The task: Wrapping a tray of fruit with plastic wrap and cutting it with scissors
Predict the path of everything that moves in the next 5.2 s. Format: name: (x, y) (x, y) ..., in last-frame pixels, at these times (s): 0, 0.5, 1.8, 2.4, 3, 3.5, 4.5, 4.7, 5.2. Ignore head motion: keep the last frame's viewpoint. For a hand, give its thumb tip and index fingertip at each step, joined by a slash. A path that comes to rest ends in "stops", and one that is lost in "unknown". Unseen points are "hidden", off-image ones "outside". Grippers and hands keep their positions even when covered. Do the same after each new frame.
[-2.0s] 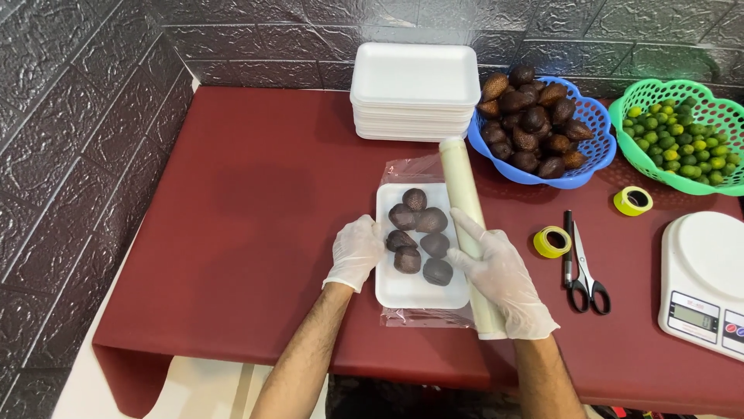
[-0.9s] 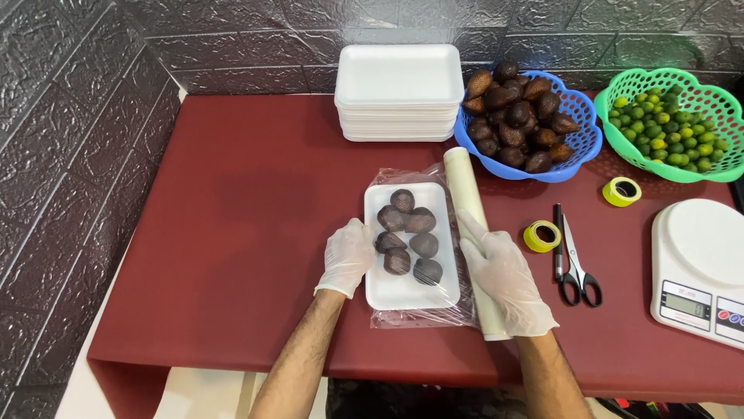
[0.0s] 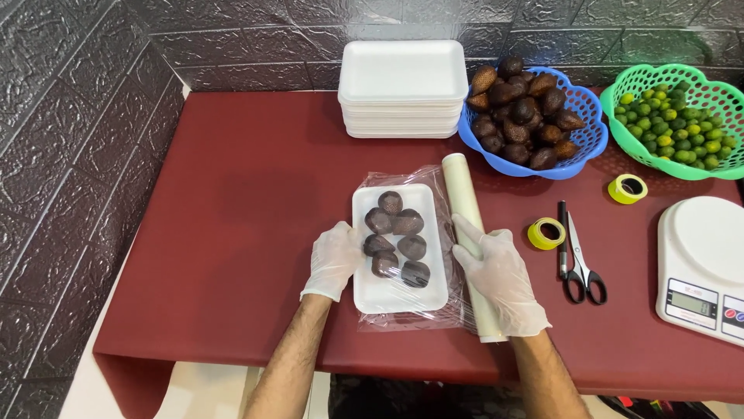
left hand: (353, 235)/(349, 242) (348, 208)/(348, 209) (374, 165)/(363, 172) (452, 239)/(446, 214) (457, 247)/(447, 210) (457, 248)/(447, 208) (453, 240)/(452, 211) (456, 234)/(458, 233) (467, 280)/(455, 247)
right hand: (454, 252)/(455, 220) (455, 255)/(460, 218) (467, 247)/(459, 221) (467, 247)/(459, 221) (466, 250)/(463, 220) (465, 251)/(463, 219) (472, 251)/(467, 227) stops

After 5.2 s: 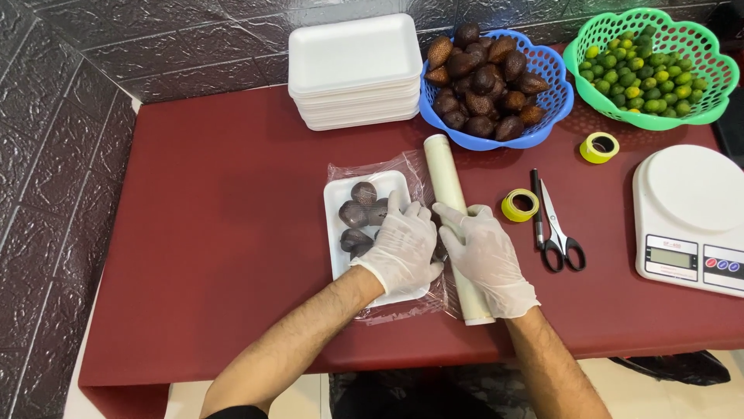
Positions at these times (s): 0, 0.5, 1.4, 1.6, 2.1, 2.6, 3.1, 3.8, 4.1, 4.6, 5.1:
black-handled scissors: (558, 233) (558, 233) (558, 233) (558, 233) (558, 233) (558, 233) (558, 233) (555, 235) (560, 242) (569, 291) (514, 390)
left hand: (441, 265)/(426, 233) (439, 266)/(432, 239) (440, 291)/(431, 238) (441, 293)/(440, 243) (442, 294)/(437, 247) (449, 299)/(437, 247) (454, 289)/(442, 241) (460, 254)/(458, 226) (462, 250)/(457, 226) (469, 256)/(463, 222) (469, 257)/(462, 223)
right hand: (442, 235)/(435, 209) (444, 238)/(437, 208) (446, 236)/(438, 209) (448, 236)/(439, 212) (449, 236)/(439, 212) (452, 236)/(439, 210) (454, 245)/(452, 211) (553, 260)/(568, 238) (563, 269)/(571, 246) (586, 327)/(569, 308) outside/(499, 406)

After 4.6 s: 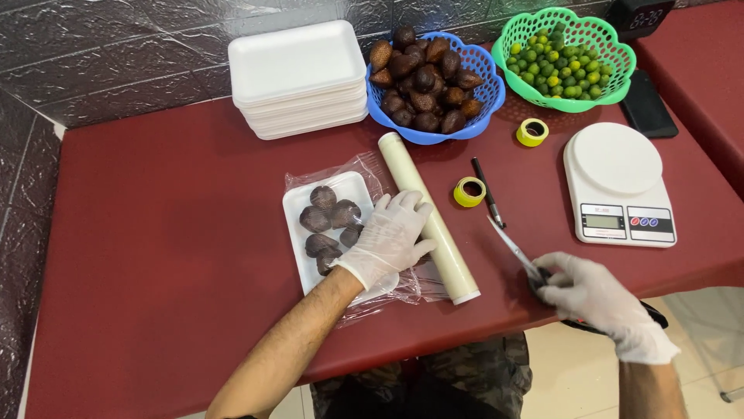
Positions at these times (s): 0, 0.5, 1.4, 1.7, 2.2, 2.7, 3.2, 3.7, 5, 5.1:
black-handled scissors: (525, 263) (490, 363) (481, 345) (481, 344) (479, 342) (478, 339) (474, 331) (473, 327) (466, 312) (465, 309)
right hand: (544, 293)/(528, 279) (504, 389)/(479, 382) (488, 378)/(471, 359) (487, 377)/(471, 360) (489, 371)/(469, 358) (490, 374)/(468, 356) (484, 359)/(466, 349) (480, 355)/(467, 346) (470, 331)/(487, 330) (470, 329)/(487, 328)

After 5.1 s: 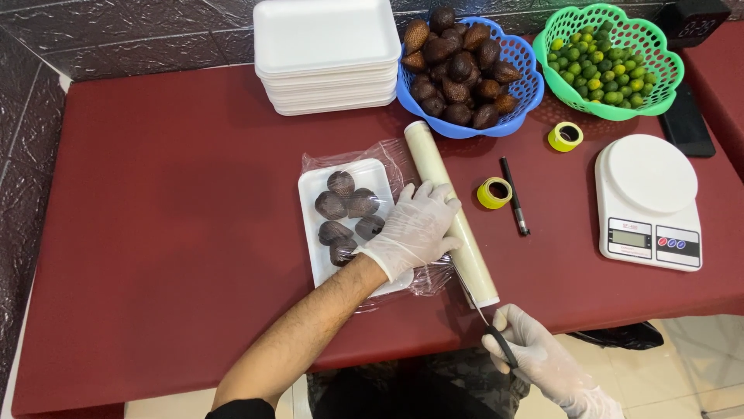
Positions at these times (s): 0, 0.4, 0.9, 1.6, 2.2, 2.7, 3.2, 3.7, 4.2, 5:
black-handled scissors: (481, 315) (480, 310) (479, 306) (476, 294) (474, 287) (472, 279) (467, 271) (467, 267) (464, 260) (456, 244)
left hand: (454, 242)/(446, 215) (455, 240)/(446, 217) (457, 241)/(446, 216) (427, 225)/(450, 215) (426, 224)/(451, 213) (426, 224)/(454, 210) (425, 222)/(458, 205) (424, 221)/(457, 207) (426, 216)/(456, 205) (422, 213)/(455, 202)
right hand: (484, 336)/(501, 336) (482, 329)/(502, 331) (481, 327)/(501, 324) (476, 311)/(498, 308) (490, 311)/(495, 299) (483, 299)/(491, 290) (477, 288)/(492, 283) (477, 282)/(489, 282) (454, 270)/(475, 275) (445, 256)/(463, 258)

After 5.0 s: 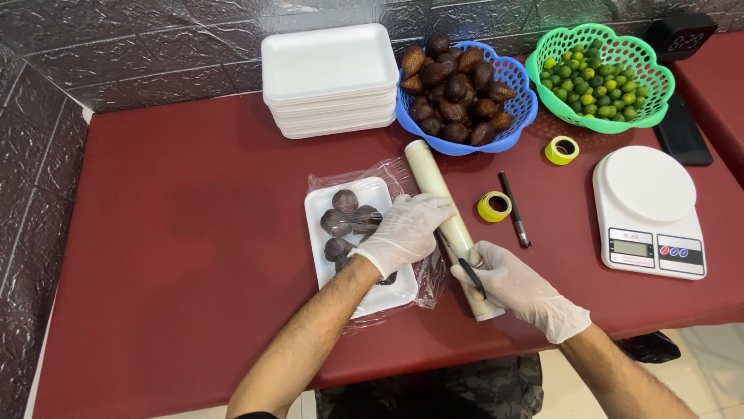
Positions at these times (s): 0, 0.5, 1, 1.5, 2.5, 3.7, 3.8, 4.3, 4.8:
black-handled scissors: (457, 256) (456, 254) (453, 245) (451, 237) (446, 223) (451, 220) (452, 220) (445, 216) (441, 209)
left hand: (424, 227)/(455, 215) (424, 227)/(455, 211) (421, 228)/(453, 207) (422, 263)/(433, 252) (449, 299)/(471, 266) (504, 331)/(485, 273) (495, 314)/(484, 275) (495, 306)/(486, 272) (493, 308)/(486, 274)
right hand: (446, 268)/(464, 270) (448, 266)/(466, 268) (445, 258)/(463, 261) (444, 249)/(460, 250) (441, 232)/(463, 237) (447, 227)/(465, 236) (447, 227)/(467, 235) (440, 222)/(461, 229) (434, 215)/(457, 223)

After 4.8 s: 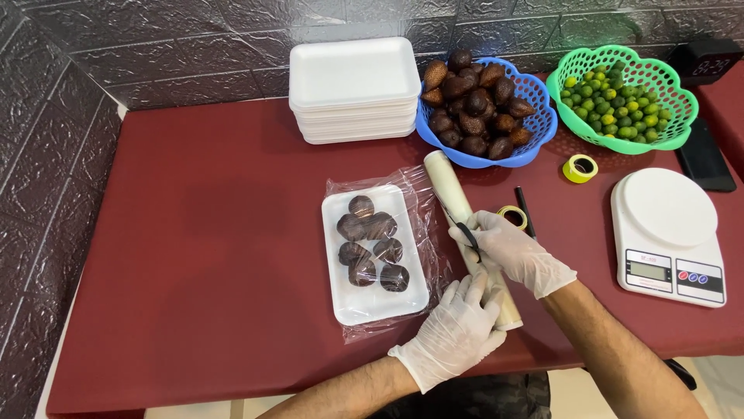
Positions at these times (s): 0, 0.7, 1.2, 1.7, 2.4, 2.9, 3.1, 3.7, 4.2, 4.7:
roll of plastic wrap: (472, 240) (472, 242) (472, 243) (473, 244) (476, 243) (482, 242) (483, 242) (475, 243) (514, 281) (590, 254)
black-handled scissors: (455, 222) (444, 206) (435, 191) (432, 182) (567, 238) (565, 252) (566, 254) (576, 259) (576, 259) hidden
left hand: (502, 324)/(497, 289) (502, 326)/(494, 290) (501, 327)/(496, 291) (502, 331)/(496, 292) (503, 329)/(497, 305) (513, 326)/(500, 313) (507, 311)/(498, 307) (462, 239)/(450, 226) (496, 280)/(484, 259) (581, 254)/(569, 235)
right hand: (447, 228)/(470, 237) (436, 212)/(459, 224) (426, 198)/(450, 208) (450, 193)/(445, 197) (562, 258)/(575, 262) (571, 278)/(578, 273) (570, 278)/(577, 281) (493, 252)/(489, 233) (537, 295)/(520, 275) (612, 272)/(594, 253)

